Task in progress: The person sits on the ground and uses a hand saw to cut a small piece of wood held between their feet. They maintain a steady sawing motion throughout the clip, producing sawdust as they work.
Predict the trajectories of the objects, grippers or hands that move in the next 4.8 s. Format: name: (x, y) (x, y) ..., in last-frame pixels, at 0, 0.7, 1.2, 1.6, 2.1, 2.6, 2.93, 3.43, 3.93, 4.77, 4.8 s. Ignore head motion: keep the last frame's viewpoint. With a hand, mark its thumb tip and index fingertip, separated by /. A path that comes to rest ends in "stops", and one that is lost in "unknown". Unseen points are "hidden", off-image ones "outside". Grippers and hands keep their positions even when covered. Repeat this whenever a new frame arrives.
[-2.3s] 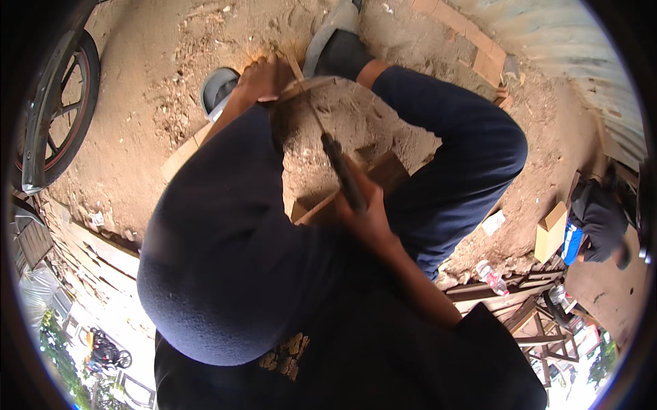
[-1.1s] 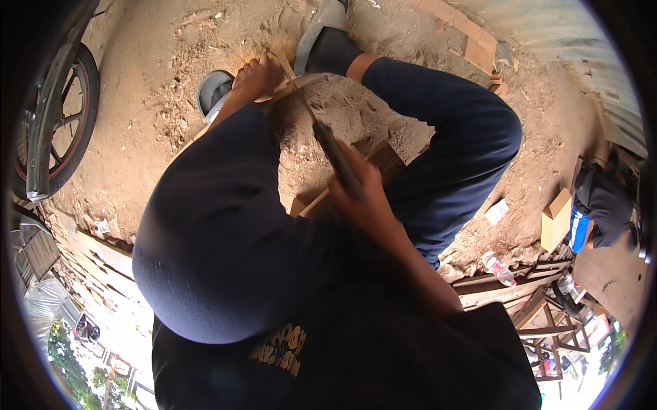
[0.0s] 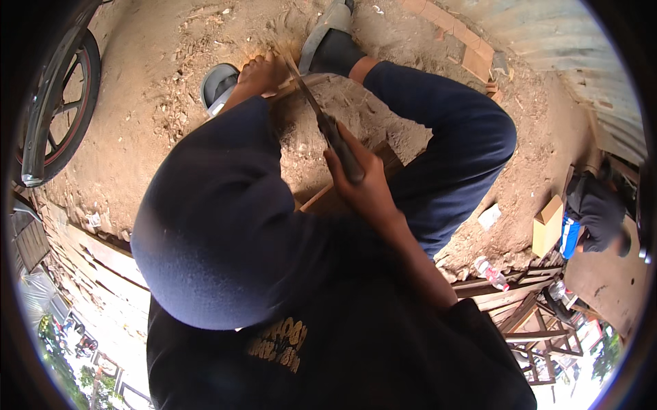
hand saw with black handle: (323, 119) (326, 125) (345, 169) (349, 181) (327, 139) (343, 158) (333, 145) (337, 169) (334, 127) (352, 193) (346, 185)
small wooden block: (283, 70) (286, 63) (290, 69) (286, 70) (281, 66) (285, 66) (285, 66) (269, 67) (280, 68) (271, 73) (268, 71)
left hand: (269, 85)/(266, 60) (271, 86)/(266, 60) (272, 86)/(269, 61) (270, 89)/(266, 63) (268, 87)/(263, 61) (269, 88)/(264, 61) (270, 86)/(265, 60) (258, 86)/(254, 61) (273, 83)/(265, 58) (259, 94)/(255, 62) (261, 92)/(256, 61)
right hand: (335, 172)/(339, 136) (337, 180)/(341, 148) (348, 205)/(355, 168) (351, 211)/(358, 174) (340, 192)/(345, 156) (349, 197)/(356, 161) (340, 192)/(347, 155) (341, 209)/(350, 164) (335, 185)/(345, 150) (349, 226)/(360, 192) (345, 213)/(355, 182)

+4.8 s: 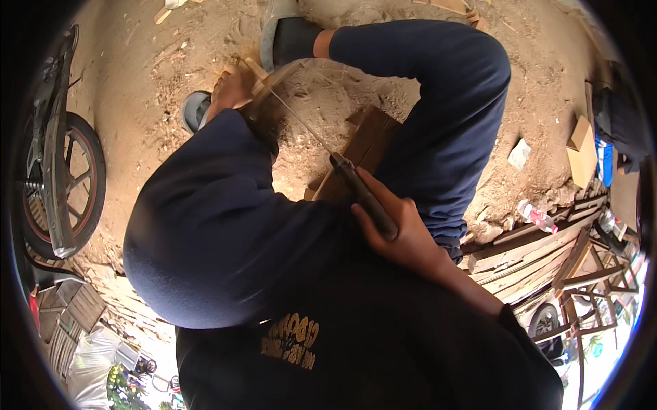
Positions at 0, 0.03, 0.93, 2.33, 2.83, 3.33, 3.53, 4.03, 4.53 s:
hand saw with black handle: (336, 160) (329, 154) (294, 115) (289, 106) (291, 104) (290, 110) (282, 101) (295, 112) (268, 85)
small wooden block: (251, 74) (247, 73) (258, 71) stops
left hand: (248, 97)/(232, 71) (248, 94)/(233, 68) (262, 84)/(243, 69) (267, 78)/(244, 69) (270, 79)/(243, 68) (267, 79)/(243, 68) (268, 78)/(243, 69) (271, 74)/(247, 63) (261, 81)/(241, 68)
right hand: (343, 195)/(345, 156) (338, 182)/(339, 147) (309, 159)/(310, 122) (326, 156)/(318, 124) (311, 133)/(304, 107) (308, 137)/(296, 108) (304, 132)/(284, 99) (311, 134)/(305, 113) (298, 125)/(292, 101)

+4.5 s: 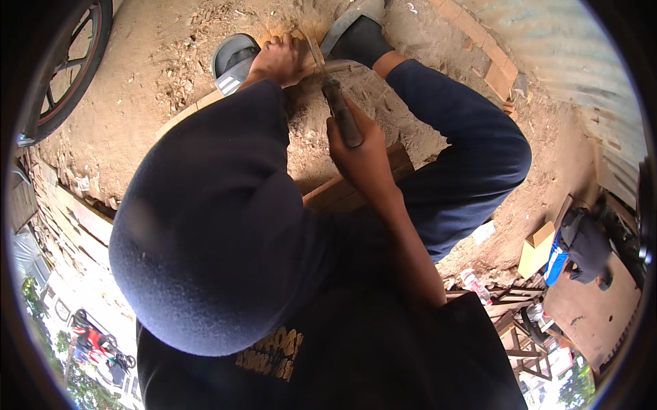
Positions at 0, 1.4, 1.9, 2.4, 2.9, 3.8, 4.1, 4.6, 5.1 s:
hand saw with black handle: (328, 85) (321, 76) (349, 126) (334, 102) (333, 101) (336, 105) (346, 126) (334, 90) (343, 123)
right hand: (335, 140)/(340, 114) (331, 129)/(333, 92) (351, 160)/(356, 121) (341, 148)/(345, 126) (339, 150)/(343, 121) (336, 155)/(341, 130) (343, 161)/(347, 140) (341, 145)/(342, 123) (348, 162)/(348, 127)

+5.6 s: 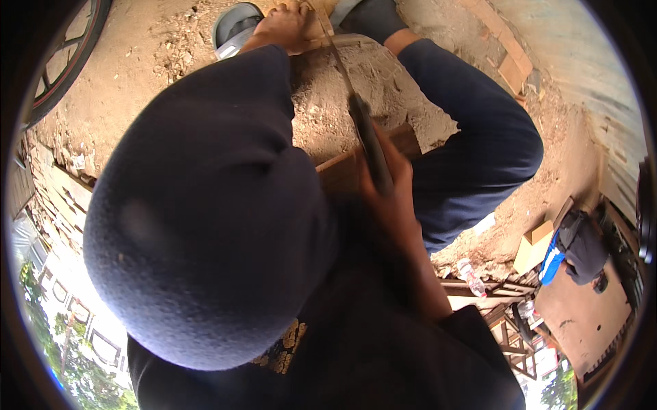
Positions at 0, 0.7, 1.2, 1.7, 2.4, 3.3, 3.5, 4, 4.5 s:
hand saw with black handle: (355, 100) (372, 124) (363, 99) (363, 70) (367, 52) (363, 57) (362, 54) (355, 50) (370, 94)
small wooden block: (317, 25) (315, 27) (311, 26) (309, 21) (311, 19) (310, 15) (311, 14) (305, 17) (310, 18)
left hand: (315, 40)/(307, 16) (312, 41)/(300, 11) (308, 43)/(299, 16) (305, 39)/(297, 18) (321, 33)/(301, 10) (317, 31)/(298, 1) (320, 27)/(296, 1) outside/(284, 5) (300, 3)/(292, 5)
right hand: (361, 138)/(365, 111) (367, 173)/(382, 136) (362, 163)/(379, 117) (356, 119)/(374, 77) (373, 102)/(386, 75) (366, 106)/(381, 78) (366, 103)/(382, 75) (354, 95)/(371, 67) (372, 166)/(391, 125)

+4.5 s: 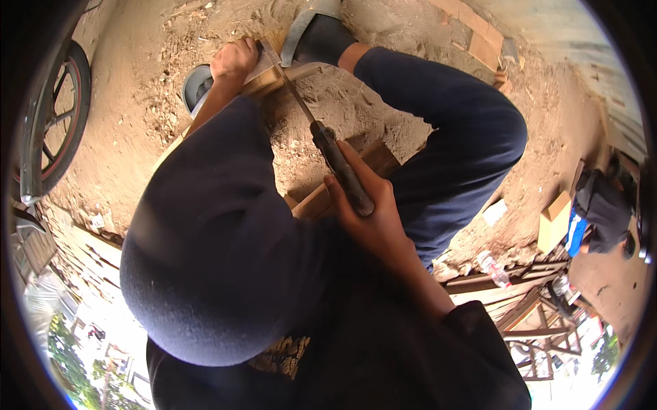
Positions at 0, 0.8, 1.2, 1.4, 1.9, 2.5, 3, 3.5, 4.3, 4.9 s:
hand saw with black handle: (317, 129) (341, 177) (345, 185) (318, 125) (322, 153) (308, 126) (338, 181) (305, 134) (318, 150) (324, 159)
left hand: (251, 47)/(245, 50) (249, 45)/(243, 51) (250, 43)/(243, 51) (252, 41)/(244, 51) (258, 47)/(251, 61) (257, 47)/(250, 60) (258, 46)/(250, 58) (256, 45)/(247, 57) (271, 85)/(247, 52) (274, 81)/(253, 57)
right hand: (337, 196)/(346, 152) (351, 226)/(360, 185) (356, 237)/(366, 195) (328, 178)/(335, 144) (337, 205)/(344, 163) (329, 201)/(333, 158) (345, 225)/(353, 184) (325, 205)/(329, 161) (332, 205)/(341, 153) (344, 210)/(349, 172)

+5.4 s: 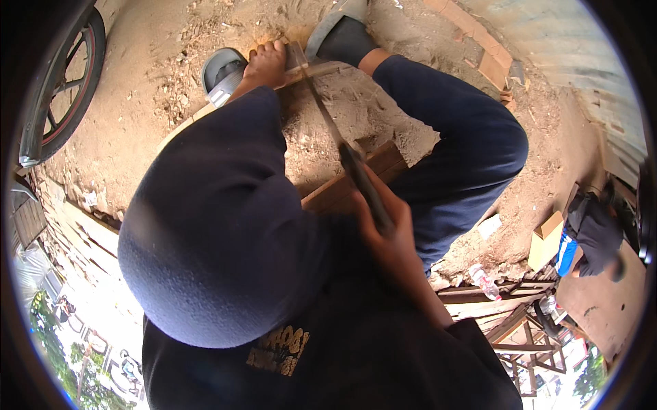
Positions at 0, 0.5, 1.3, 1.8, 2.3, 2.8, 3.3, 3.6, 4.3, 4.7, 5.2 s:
hand saw with black handle: (345, 150) (341, 148) (347, 167) (326, 118) (335, 130) (311, 87) (311, 101) (307, 86) (312, 82) (316, 88) (339, 146)
left hand: (296, 77)/(275, 51) (291, 77)/(274, 49) (282, 83)/(278, 53) (281, 79)/(276, 47) (284, 77)/(280, 45) (284, 77)/(280, 46) (291, 71)/(274, 46) (286, 76)/(279, 48) (278, 78)/(274, 49) (280, 77)/(276, 48) (284, 80)/(275, 45)
right hand: (350, 195)/(357, 166) (348, 203)/(355, 169) (348, 206)/(357, 174) (329, 156)/(335, 130) (334, 157)/(342, 133) (317, 126)/(321, 107) (315, 130)/(317, 104) (307, 126)/(314, 101) (310, 130)/(321, 107) (320, 135)/(327, 114) (344, 191)/(353, 163)

